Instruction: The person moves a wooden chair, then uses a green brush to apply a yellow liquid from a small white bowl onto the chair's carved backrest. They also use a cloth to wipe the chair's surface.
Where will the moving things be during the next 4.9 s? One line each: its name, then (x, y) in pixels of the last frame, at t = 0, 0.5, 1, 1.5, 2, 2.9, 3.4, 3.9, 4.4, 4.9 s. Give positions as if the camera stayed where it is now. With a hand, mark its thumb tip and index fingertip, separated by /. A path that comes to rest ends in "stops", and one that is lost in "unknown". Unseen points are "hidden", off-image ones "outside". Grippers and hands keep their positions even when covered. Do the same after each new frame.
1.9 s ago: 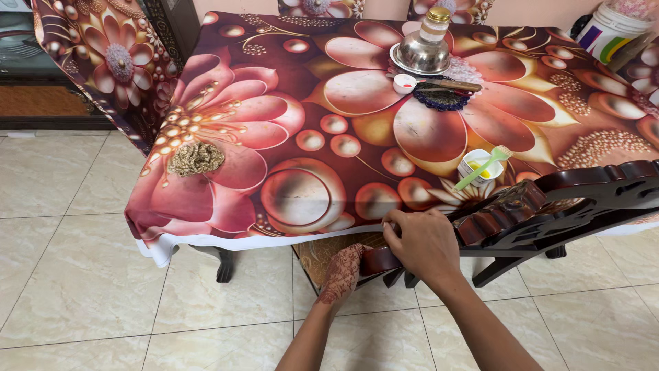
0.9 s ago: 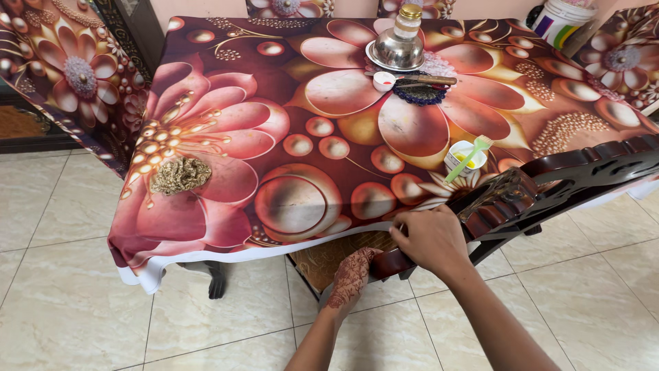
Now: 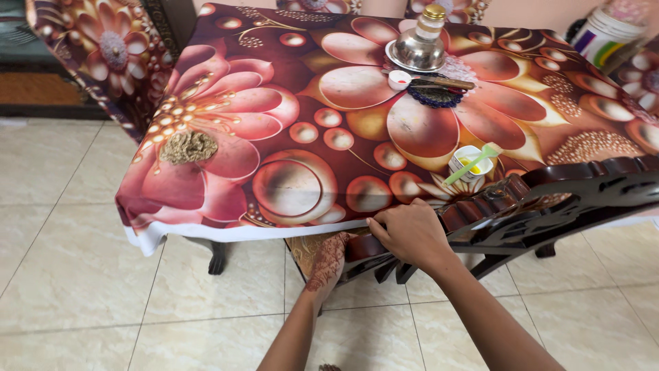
carved wooden chair with brown seat: (458, 222) (483, 254) (440, 290) (450, 309) (438, 295) (430, 299) (409, 301) (367, 308) (349, 297) (298, 288)
left hand: (344, 235)/(355, 240) (362, 285)/(358, 278) (436, 370)/(431, 355) outside/(443, 358) (451, 222)/(454, 193) (467, 195)/(475, 178) (416, 190)/(426, 169) (358, 195)/(360, 170) (334, 197)/(340, 170) (274, 188)/(272, 160)
right hand: (368, 224)/(381, 232) (397, 276)/(405, 275) (455, 337)/(467, 339) (502, 345)/(508, 344) (500, 349)/(476, 326) (484, 345)/(522, 304) (482, 360)/(499, 298) (442, 363)/(455, 280) (429, 350)/(447, 274) (373, 332)/(398, 251)

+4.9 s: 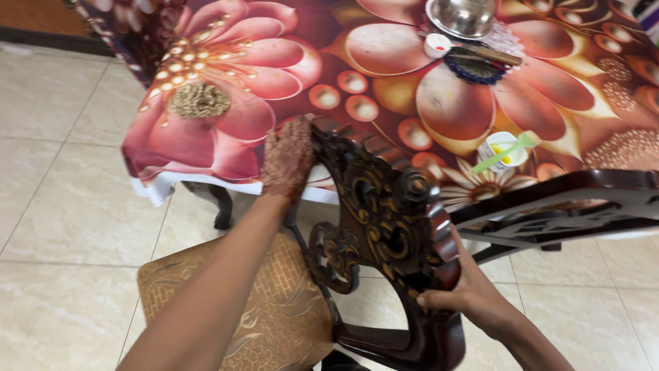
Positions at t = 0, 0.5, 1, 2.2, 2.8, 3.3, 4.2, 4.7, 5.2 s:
carved wooden chair with brown seat: (338, 253) (225, 250) (175, 242) (144, 221) (137, 218) (133, 220) (122, 214) (108, 209) (119, 210)
left hand: (308, 146)/(307, 116) (132, 178)/(95, 146) (56, 185)/(19, 150) (3, 190)/outside (1, 199)/outside (23, 184)/outside (8, 170)/outside (1, 169)/outside outside
right hand: (423, 298)/(444, 219) (276, 245)/(266, 166) (205, 216)/(201, 156) (142, 155)/(126, 124) (129, 152)/(111, 122) (127, 148)/(116, 111) (96, 138)/(88, 95) (79, 131)/(67, 88) (91, 132)/(74, 88)

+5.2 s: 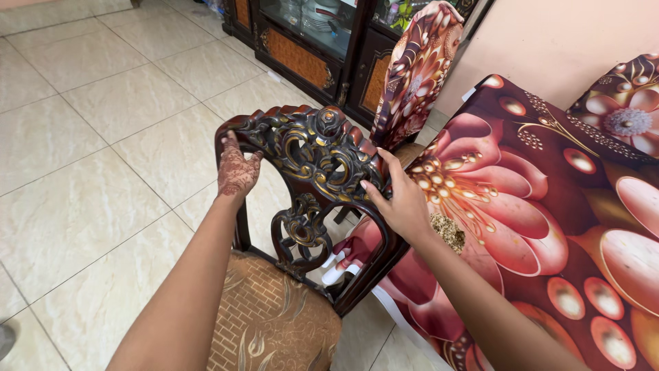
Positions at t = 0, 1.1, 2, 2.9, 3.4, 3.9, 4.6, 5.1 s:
carved wooden chair with brown seat: (303, 229) (277, 207) stops
left hand: (262, 153)/(227, 127) (241, 361)/(243, 315) (484, 336)/(475, 304) (582, 353)/(572, 333) (580, 353)/(568, 332) (557, 356)/(529, 325) outside outside
right hand: (364, 184)/(381, 148) outside outside outside outside outside outside outside

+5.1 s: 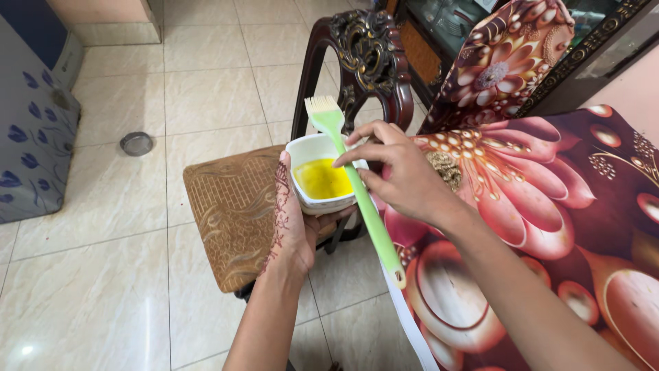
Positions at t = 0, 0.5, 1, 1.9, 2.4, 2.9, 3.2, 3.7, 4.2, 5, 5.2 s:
small white bowl: (323, 175) (267, 115) (237, 100) (233, 99) (248, 106) (236, 63) (237, 62) (241, 68) (242, 71) (263, 89) (278, 96)
green basting brush: (357, 185) (315, 63) (315, 20) (296, 59) (293, 113) (335, 45) (348, 33) (336, 8) (358, 50) (386, 76) (402, 101)
left hand: (279, 156)/(326, 159) (249, 115)/(295, 124) (233, 103)/(278, 119) (230, 99)/(272, 117) (240, 106)/(278, 123) (229, 67)/(274, 85) (231, 62)/(274, 83) (232, 64)/(275, 88) (230, 64)/(272, 87) (246, 76)/(283, 98) (261, 82)/(297, 103)
right hand: (360, 176)/(339, 164) (334, 109)/(331, 98) (364, 55)/(369, 52) (308, 98)/(311, 99) (297, 140)/(293, 132) (356, 68)/(357, 70) (369, 55)/(371, 57) (370, 25)/(373, 23) (367, 76)/(367, 73) (391, 96)/(387, 92) (405, 116)/(402, 114)

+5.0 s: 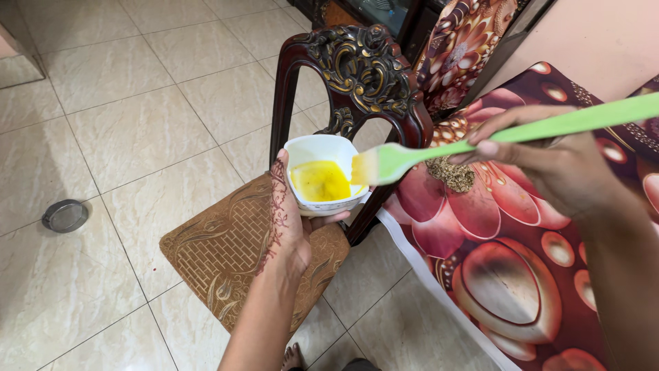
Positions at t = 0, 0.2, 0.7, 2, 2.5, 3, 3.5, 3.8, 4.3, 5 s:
small white bowl: (324, 175) (341, 176) (442, 185) (480, 212) stops
green basting brush: (505, 137) (523, 151) (567, 169) (534, 200) (529, 215) stops
crumpled beige patterned cloth: (450, 173) (450, 173) (450, 173) (450, 173) (440, 168) (444, 169) (488, 99) (450, 72) (402, 60) (403, 65)
left hand: (277, 152)/(311, 156) (295, 154)/(329, 157) (420, 159)/(434, 173) (443, 179)/(439, 182) (419, 178)/(414, 180) (431, 171)/(407, 160) (460, 124)/(447, 104) (424, 94)/(415, 69) (359, 52)/(357, 33) (383, 52)/(383, 35)
right hand: (489, 148)/(476, 141) (503, 166)/(491, 159) (557, 188)/(536, 193) (521, 222)/(510, 226) (515, 234)/(505, 238) (545, 236)/(553, 240) (478, 114)/(480, 90) (442, 90)/(443, 76) (400, 79)/(410, 64) (416, 76)/(410, 58)

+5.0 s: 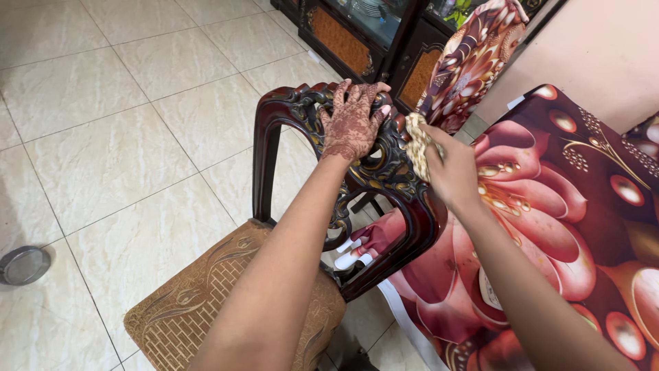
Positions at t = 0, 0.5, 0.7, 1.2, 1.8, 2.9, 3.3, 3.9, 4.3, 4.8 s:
crumpled beige patterned cloth: (419, 145) (415, 147) (413, 147) (412, 139) (422, 160) (426, 183) (426, 157) (424, 159) (412, 143) (409, 144)
right hand: (432, 146)/(423, 123) (431, 154)/(419, 132) (429, 154)/(421, 129) (414, 125)/(421, 131) (417, 163)/(431, 160) (426, 146)/(417, 156) (425, 161)/(423, 152) (414, 166)/(410, 159) (407, 131)/(411, 127) (404, 148)/(403, 140)

